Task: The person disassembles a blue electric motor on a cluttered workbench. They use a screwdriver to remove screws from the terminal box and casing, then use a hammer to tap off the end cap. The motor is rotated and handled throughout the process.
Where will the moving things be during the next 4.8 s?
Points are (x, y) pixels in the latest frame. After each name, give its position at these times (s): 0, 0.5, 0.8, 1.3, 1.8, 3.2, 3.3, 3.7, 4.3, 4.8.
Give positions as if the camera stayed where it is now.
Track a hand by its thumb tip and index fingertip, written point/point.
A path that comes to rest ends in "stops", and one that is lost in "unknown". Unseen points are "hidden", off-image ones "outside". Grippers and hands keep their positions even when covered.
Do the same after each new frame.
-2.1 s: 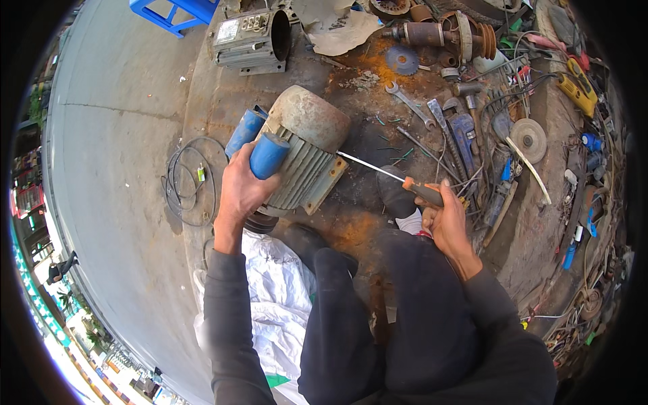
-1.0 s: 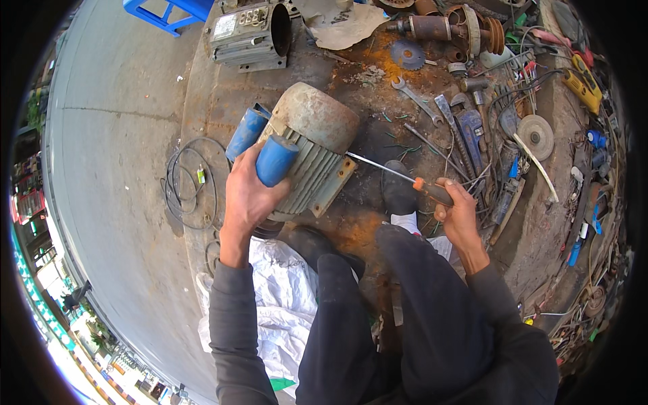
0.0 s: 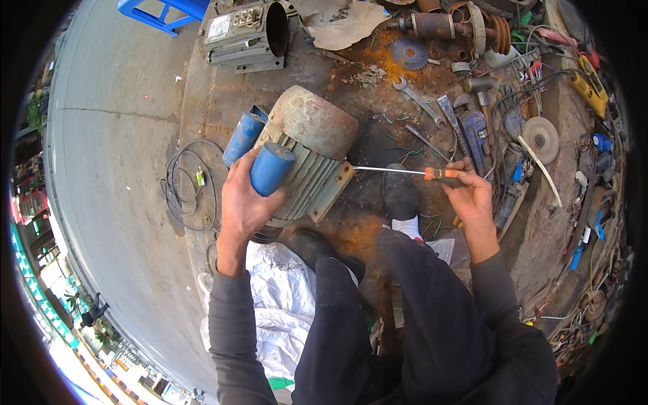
grey electric motor with blue capacitors: (295, 172) (295, 171) (293, 172) (291, 171) (291, 171) (297, 171) (299, 170) (305, 175) (323, 185) (322, 186)
orange and black screwdriver: (429, 174) hidden hidden hidden hidden hidden hidden hidden (337, 72) (322, 78)
round metal fan cover: (317, 119) (318, 119) (316, 119) (317, 120) (316, 122) (317, 121) (318, 121) (340, 136) (352, 139) (342, 146)
small screw: (347, 158) (348, 160) (345, 160) (343, 161) (342, 162) (360, 156) (377, 142) (403, 127) hidden hidden
left hand: (278, 189)/(262, 151) (279, 189)/(261, 152) (279, 188)/(259, 149) (277, 188)/(259, 150) (276, 190)/(258, 152) (276, 191)/(260, 153) (279, 192)/(263, 153) (333, 219)/(314, 185) (364, 222)/(345, 192) (363, 223)/(349, 196)
right hand: (464, 172)/(466, 158) (353, 159)/(360, 160) (349, 161)/(352, 160) (347, 161)/(350, 166) (346, 164)/(347, 165) (363, 153)/(365, 153) (378, 144)/(380, 146) (405, 131)/(407, 133) (269, 108)/(276, 101) (262, 106)/(266, 101)

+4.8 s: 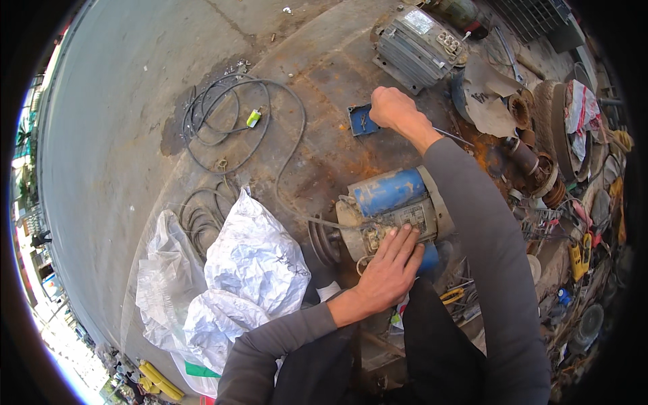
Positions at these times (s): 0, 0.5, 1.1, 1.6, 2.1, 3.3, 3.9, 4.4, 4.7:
grey electric motor with blue capacitors: (397, 221) (386, 219) (390, 232) (403, 246) stops
orange and black screwdriver: (446, 134) hidden hidden (518, 179) (448, 149) (441, 147) (442, 143) (439, 145) (423, 142)
round metal fan cover: (439, 202) (435, 198) (433, 207) (452, 234) stops
left hand: (412, 271)/(421, 246) (363, 168)/(363, 173) (395, 193)/(383, 194) (419, 240)/(394, 215) (426, 253)/(401, 226) stops
right hand: (380, 109)/(381, 107) (469, 202)/(474, 200) (504, 203)/(497, 205) (566, 109)/(550, 109) (419, 62)/(421, 70) (406, 69)/(406, 78) (405, 64)/(409, 73) (402, 72)/(402, 82) (393, 73)/(402, 76)

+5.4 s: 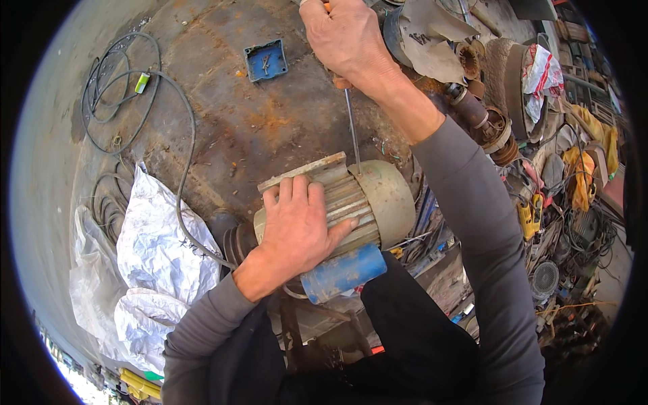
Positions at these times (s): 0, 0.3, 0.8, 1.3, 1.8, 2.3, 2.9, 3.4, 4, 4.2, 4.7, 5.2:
orange and black screwdriver: (344, 83) (375, 92) (360, 88) (360, 86) (362, 87) (363, 86) (366, 87) (369, 84) (358, 84) (359, 84) (352, 89) (478, 148)
small screw: (359, 172) (371, 181) (370, 176) (368, 174) (368, 172) (368, 175) (368, 173) (369, 173) (368, 173) (368, 173) (368, 172) hidden
right hand: (309, 4)/(315, 19) (348, 17)/(348, 32) (336, 12)/(333, 28) (337, 7)/(328, 21) outside/(333, 20) (337, 21)/(348, 31) (349, 41)/(354, 50) (356, 35)/(358, 28) (335, 39)/(335, 33) (327, 41)/(334, 34) (317, 34)/(309, 31) (349, 132)/(368, 129)

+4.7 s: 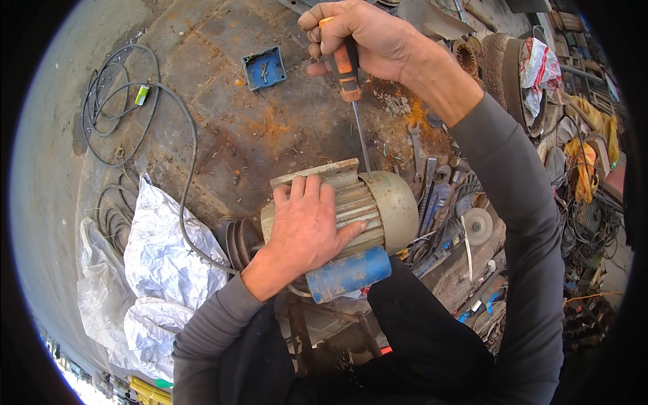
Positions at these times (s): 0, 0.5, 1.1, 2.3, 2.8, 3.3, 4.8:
orange and black screwdriver: (351, 94) (478, 148) (453, 150) (450, 142) (446, 140) (441, 138) (404, 249)
small screw: (371, 176) hidden hidden hidden hidden hidden (375, 141)
left hand: (358, 227)/(323, 196) (359, 224)/(325, 195) (364, 222)/(329, 193) (367, 220)/(331, 196) (367, 221)/(332, 195) (366, 222)/(331, 194) (360, 206)/(323, 182)
right hand: (314, 40)/(306, 38) (351, 137)/(369, 133) (372, 173)/(382, 167) (377, 172)/(384, 168) (377, 175)/(384, 170) (375, 174)/(381, 168) (378, 140)/(388, 126)

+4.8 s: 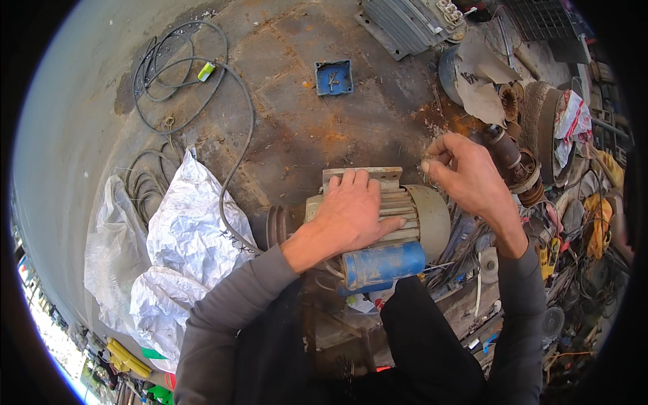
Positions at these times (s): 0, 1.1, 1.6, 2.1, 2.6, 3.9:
grey electric motor with blue capacitors: (370, 225) (359, 214) (339, 198) (338, 197) (340, 198) (320, 162)
round metal fan cover: (429, 219) (477, 172) (457, 175) (462, 182) stops
left hand: (398, 222)/(367, 194) (357, 169)/(342, 159) (304, 141)/(310, 144) (243, 245)/(236, 241) (242, 201)/(261, 191) (248, 175)/(270, 171)
right hand: (428, 165)/(437, 154) (487, 199)/(484, 194) (470, 201)/(463, 204) (410, 207)/(410, 205) (417, 181)/(414, 198) (429, 218)/(424, 230)

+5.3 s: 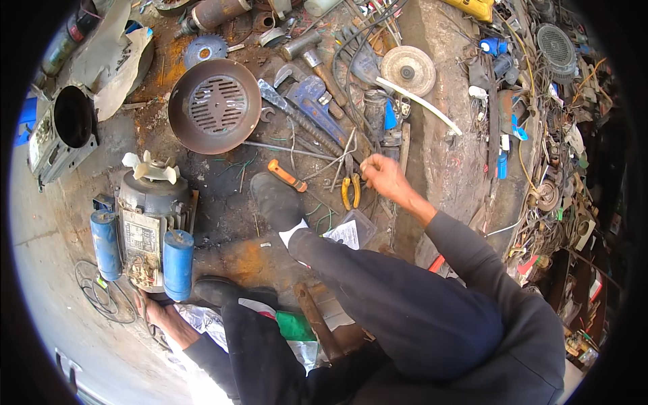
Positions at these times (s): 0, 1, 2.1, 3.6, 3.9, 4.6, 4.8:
grey electric motor with blue capacitors: (147, 235) (144, 210) (165, 221) (164, 224) (167, 215) (168, 222) (163, 225)
round metal fan cover: (215, 106) (215, 106) (215, 106) (149, 89) stops
left hand: (140, 286)/(140, 277) (144, 272)/(148, 272) (145, 274)/(137, 275) (147, 274)/(136, 273) (150, 271)/(138, 275) (153, 271)/(142, 279) (150, 278)/(142, 280)
right hand: (363, 167)/(362, 169) (378, 158)/(375, 159) (332, 53)/(342, 36) (207, 71)/(217, 72) (320, 82)/(320, 75) (330, 94)/(344, 77) (331, 110)/(342, 90)

